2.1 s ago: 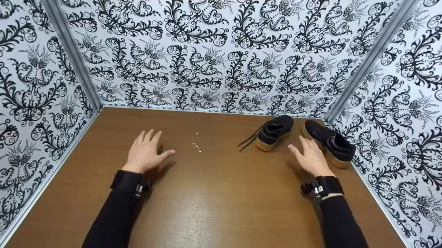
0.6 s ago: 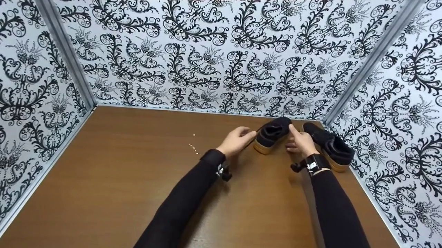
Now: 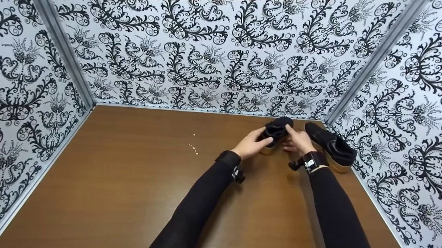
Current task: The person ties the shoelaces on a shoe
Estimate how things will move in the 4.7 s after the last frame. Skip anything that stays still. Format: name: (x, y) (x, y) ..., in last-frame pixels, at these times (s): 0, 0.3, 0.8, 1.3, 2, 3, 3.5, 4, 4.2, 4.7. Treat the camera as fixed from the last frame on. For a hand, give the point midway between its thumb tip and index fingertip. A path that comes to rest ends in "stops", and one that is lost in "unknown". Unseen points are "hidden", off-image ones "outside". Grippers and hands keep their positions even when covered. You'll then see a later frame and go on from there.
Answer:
black sneaker with tan sole: (276, 134) (275, 133) (275, 133) (273, 133) (262, 138) (223, 148) (217, 161) (219, 173) (218, 177) (217, 180)
black shoelace: hidden hidden hidden hidden hidden (181, 161) (177, 166) (177, 171) stops
left hand: (271, 134) (271, 135) (271, 138) (272, 139) (260, 135) (221, 148) (215, 163) (214, 176) (212, 177) (211, 179)
right hand: (289, 132) (287, 131) (281, 134) (281, 135) (272, 135) (233, 144) (228, 157) (230, 167) (230, 171) (229, 174)

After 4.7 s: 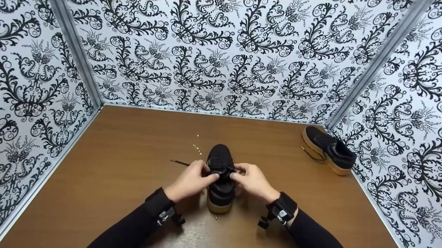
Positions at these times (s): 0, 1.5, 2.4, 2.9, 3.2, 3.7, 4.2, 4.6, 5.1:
black shoelace: (184, 163) (220, 174) (222, 173) (223, 174) (223, 173) stops

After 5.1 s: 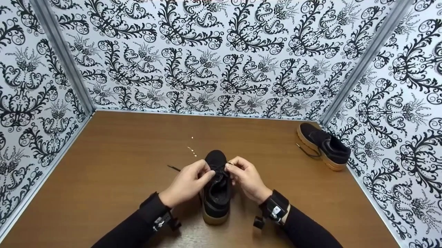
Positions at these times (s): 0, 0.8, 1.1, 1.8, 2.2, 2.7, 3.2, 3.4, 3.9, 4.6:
black shoelace: (218, 171) (221, 169) (222, 169) (231, 170) (229, 171) (226, 173) (225, 174) (225, 174) (223, 173) (221, 169)
left hand: (213, 176) (208, 173) (203, 164) (215, 184) (221, 179) (222, 183) (218, 181) (214, 176) (211, 166) (215, 154)
right hand: (228, 170) (233, 167) (238, 163) (250, 156) (236, 162) (232, 168) (232, 167) (234, 164) (237, 159) (236, 147)

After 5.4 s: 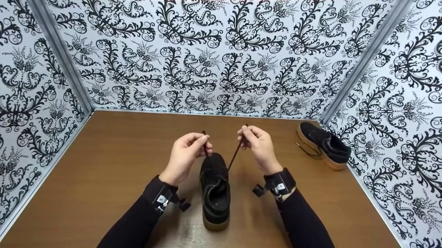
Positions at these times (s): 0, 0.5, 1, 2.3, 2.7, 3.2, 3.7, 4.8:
black shoelace: (220, 166) (220, 166) (220, 167) (222, 165) (230, 163) (235, 152) stops
left hand: (210, 140) (201, 133) (198, 131) (210, 131) (222, 143) (229, 152) (233, 156) (236, 157)
right hand: (242, 132) (246, 130) (253, 126) (255, 122) (253, 122) (245, 125) stops

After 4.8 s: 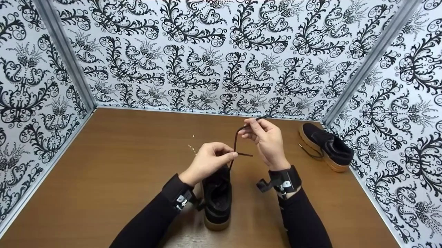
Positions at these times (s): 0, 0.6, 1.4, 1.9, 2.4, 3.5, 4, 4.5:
black shoelace: (235, 152) (233, 152) (233, 152) (232, 151) (232, 151) (232, 148) (232, 147) (227, 144)
left hand: (238, 157) (237, 157) (237, 157) (236, 156) (234, 153) (233, 153) (232, 152) (228, 150)
right hand: (249, 123) (248, 124) (247, 125) (247, 129) (240, 148) (247, 144) (255, 136) (252, 140)

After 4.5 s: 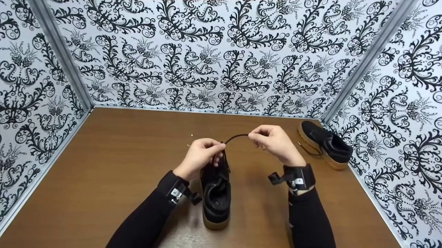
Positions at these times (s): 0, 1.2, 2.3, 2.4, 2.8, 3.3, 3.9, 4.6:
black shoelace: (226, 143) (224, 146) (224, 148) (224, 148) (223, 149) stops
right hand: (250, 138) (241, 156) (233, 155) (232, 156) (229, 159) (227, 162) (231, 159) (225, 168)

